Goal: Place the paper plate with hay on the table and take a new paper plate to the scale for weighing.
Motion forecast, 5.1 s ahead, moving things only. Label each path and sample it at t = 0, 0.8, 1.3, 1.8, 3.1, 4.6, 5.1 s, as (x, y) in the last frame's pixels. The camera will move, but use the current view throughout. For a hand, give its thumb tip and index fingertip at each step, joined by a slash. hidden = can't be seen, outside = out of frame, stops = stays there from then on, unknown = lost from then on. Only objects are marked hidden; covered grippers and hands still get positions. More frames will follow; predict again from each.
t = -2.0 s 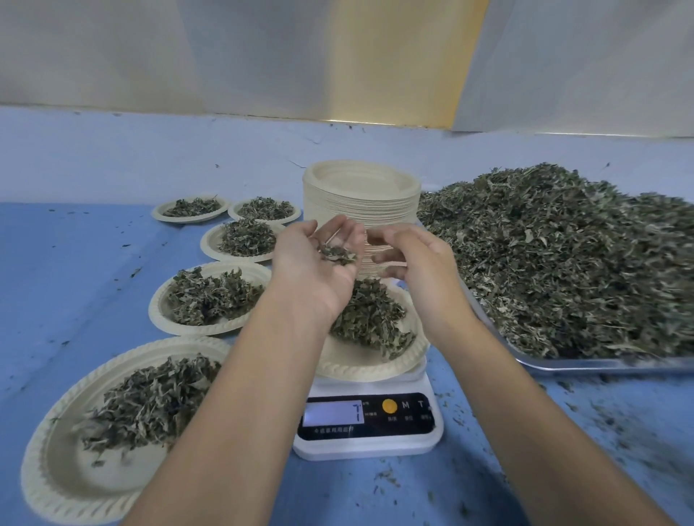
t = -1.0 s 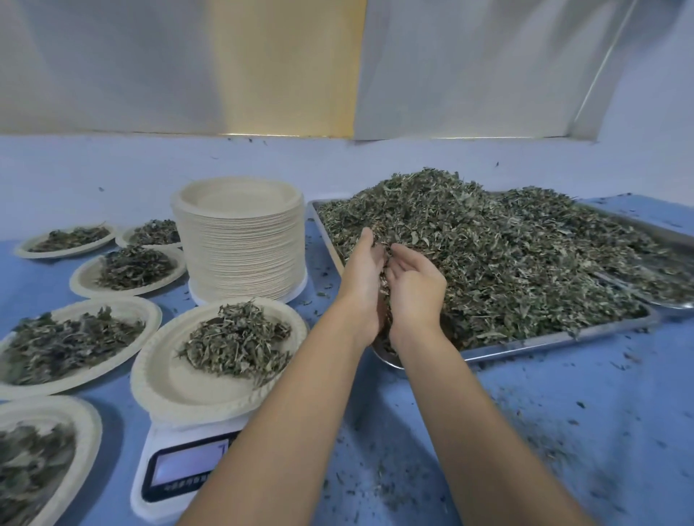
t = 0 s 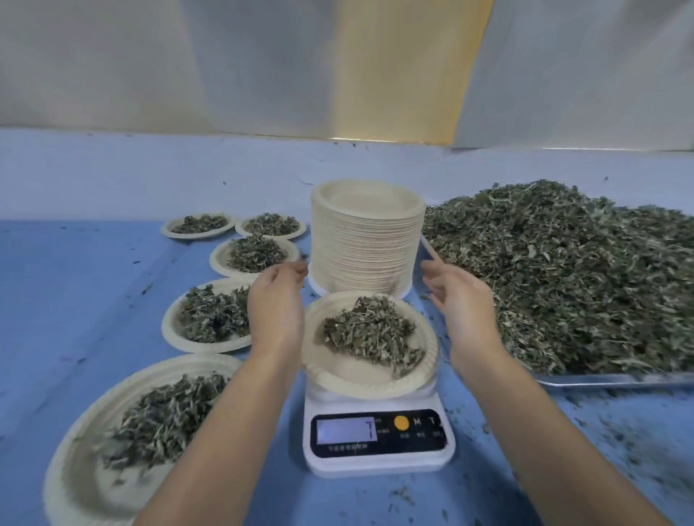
paper plate with hay: (368, 342) (359, 327) (254, 287) (150, 261) (155, 258) stops
left hand: (292, 271)/(310, 260) (298, 287)/(303, 283) (208, 263)/(217, 251) (88, 262)/(84, 248) (141, 273)/(131, 277) (287, 218)/(294, 217) (303, 220)/(313, 216)
right hand: (433, 277)/(419, 259) (413, 281)/(399, 261) (289, 237)/(262, 235) (212, 259)/(219, 258) (239, 228)/(235, 227) (363, 207)/(352, 196) (356, 207)/(347, 202)

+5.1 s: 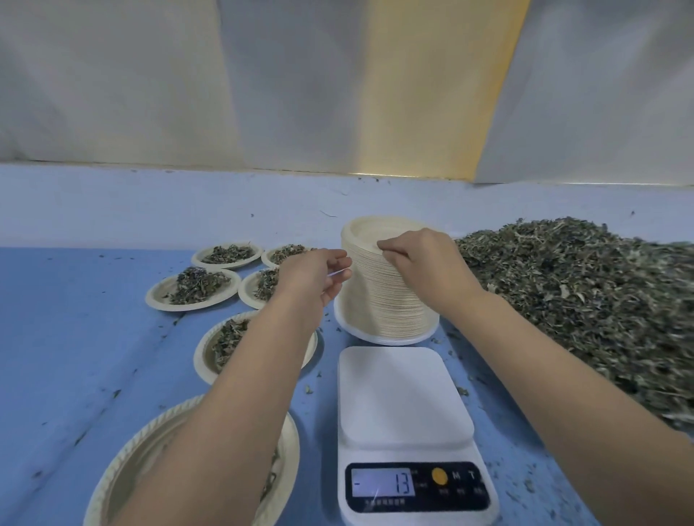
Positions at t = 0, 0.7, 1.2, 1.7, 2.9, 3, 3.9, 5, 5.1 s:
paper plate: (388, 234) (391, 232) (390, 233) (395, 230) (403, 331) (404, 345) (395, 385) stops
left hand: (336, 259)/(346, 255) (347, 276)/(363, 264) (357, 285)/(375, 274) (353, 283)/(369, 273) (301, 267)/(324, 293) (301, 280)/(320, 307) (306, 327)/(318, 362) (491, 286)/(521, 307) (494, 285)/(523, 307)
right hand: (387, 247)/(377, 241) (382, 243)/(374, 243) (385, 245)/(375, 243) (386, 241)/(375, 235) (454, 297)/(458, 305) (454, 314)/(464, 334) (448, 336)/(457, 357) (565, 400)/(578, 430) (547, 392)/(550, 414)

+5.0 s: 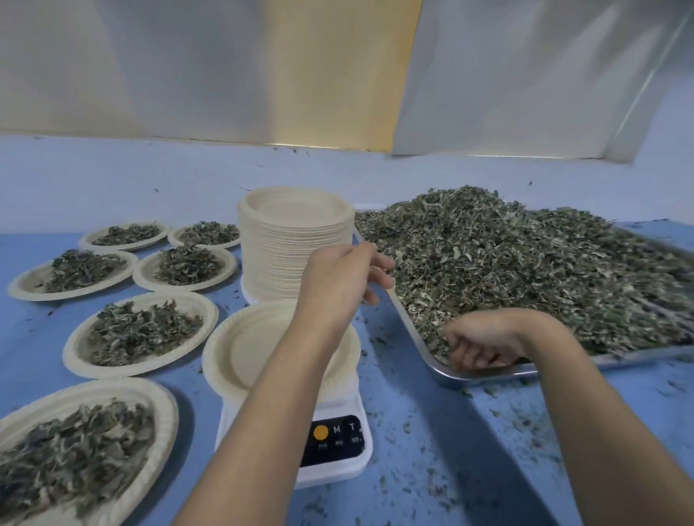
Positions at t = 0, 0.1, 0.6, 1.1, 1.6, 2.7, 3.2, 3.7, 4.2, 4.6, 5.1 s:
handful of hay: hidden hidden hidden hidden hidden hidden (417, 308) (428, 301) (392, 263) (261, 294) (272, 345)
left hand: (370, 247)/(394, 266) (373, 247)/(397, 266) (362, 250)/(389, 263) (356, 243)/(384, 256) (354, 246)/(381, 260) (353, 249)/(381, 266) (354, 254)/(381, 270) (350, 256)/(375, 271) (278, 253)/(301, 254) (166, 253)/(189, 242) (179, 256)/(197, 244)
right hand: (450, 350)/(457, 374) (437, 344)/(438, 364) (429, 287)/(423, 300) (395, 298)/(390, 289) (399, 300)/(395, 292) (399, 298)/(399, 281) (413, 307)/(407, 301) (429, 270)/(422, 278) (398, 223)/(382, 227) (274, 258)/(271, 273) (258, 312)/(252, 318)

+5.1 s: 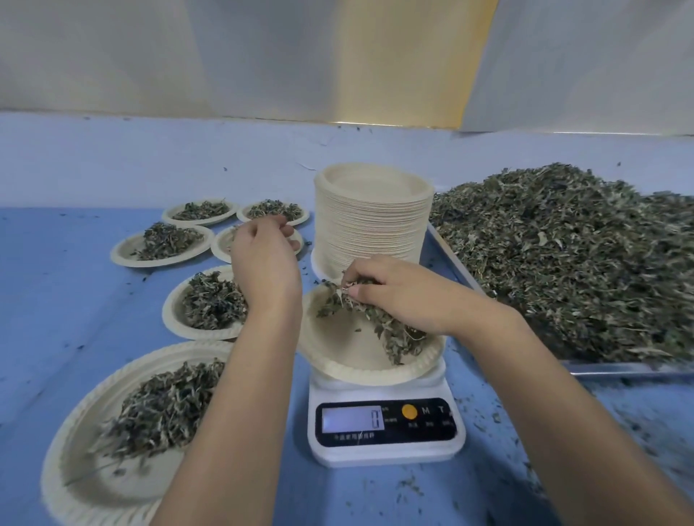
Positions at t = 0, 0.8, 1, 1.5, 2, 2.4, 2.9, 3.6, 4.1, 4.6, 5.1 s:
left hand: (270, 227)/(287, 216) (283, 234)/(299, 223) (284, 235)/(302, 224) (291, 236)/(311, 225) (374, 217)/(401, 222) (372, 224)/(400, 218) (334, 226)/(360, 225) (351, 225)/(379, 221) (463, 229)/(494, 232) (479, 251)/(501, 256) (511, 234)/(519, 246)
right hand: (344, 286)/(337, 293) (343, 262)/(348, 268) (342, 264)/(353, 268) (367, 227)/(365, 245) (397, 192)/(385, 209) (386, 201)/(372, 212) (367, 219)/(360, 234) (387, 213)/(380, 228) (506, 223)/(499, 231) (528, 287)/(511, 258) (532, 273)/(515, 254)

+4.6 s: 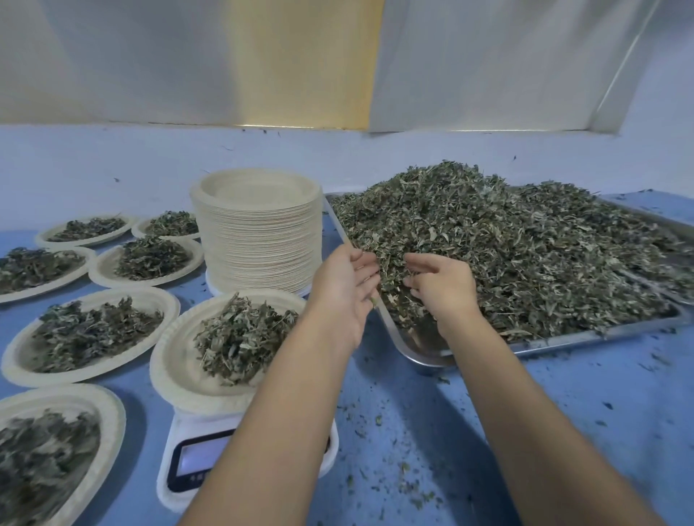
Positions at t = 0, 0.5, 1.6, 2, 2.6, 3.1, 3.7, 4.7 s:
paper plate: (233, 348) (233, 348) (233, 348) (235, 349) (130, 319) outside outside outside
handful of hay: (243, 338) (243, 338) (243, 338) (234, 341) (132, 312) outside outside outside
left hand: (360, 253)/(383, 256) (387, 234)/(402, 244) (167, 273)/(185, 261) (175, 289)/(192, 275) (88, 291)/(96, 274) outside outside outside
right hand: (420, 282)/(404, 256) (419, 269)/(403, 252) (311, 274)/(285, 257) (310, 285)/(285, 268) (223, 265)/(196, 240) (61, 276)/(49, 263) (63, 284)/(34, 270) (128, 258)/(92, 245)

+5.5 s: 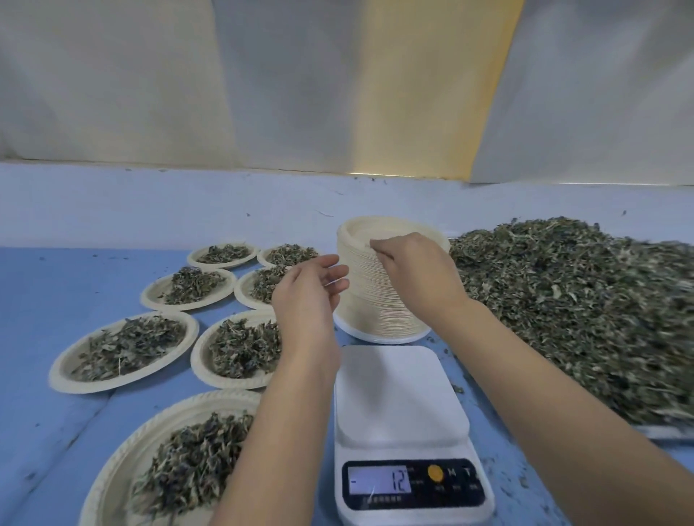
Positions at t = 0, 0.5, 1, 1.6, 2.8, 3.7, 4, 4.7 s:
paper plate: (390, 233) (391, 234) (390, 231) (374, 248) (391, 377) (400, 384) stops
left hand: (320, 270)/(336, 258) (329, 279)/(344, 263) (327, 280)/(342, 266) (320, 266)/(327, 277) (322, 321)/(318, 351) (392, 301)/(398, 317) (484, 302)/(488, 322) (492, 291)/(514, 309)
right hand: (383, 245)/(369, 242) (394, 253)/(376, 249) (392, 240)/(373, 229) (369, 281)/(367, 253) (481, 317)/(451, 342) (489, 306)/(458, 325) (522, 322)/(507, 304) (499, 323)/(497, 323)

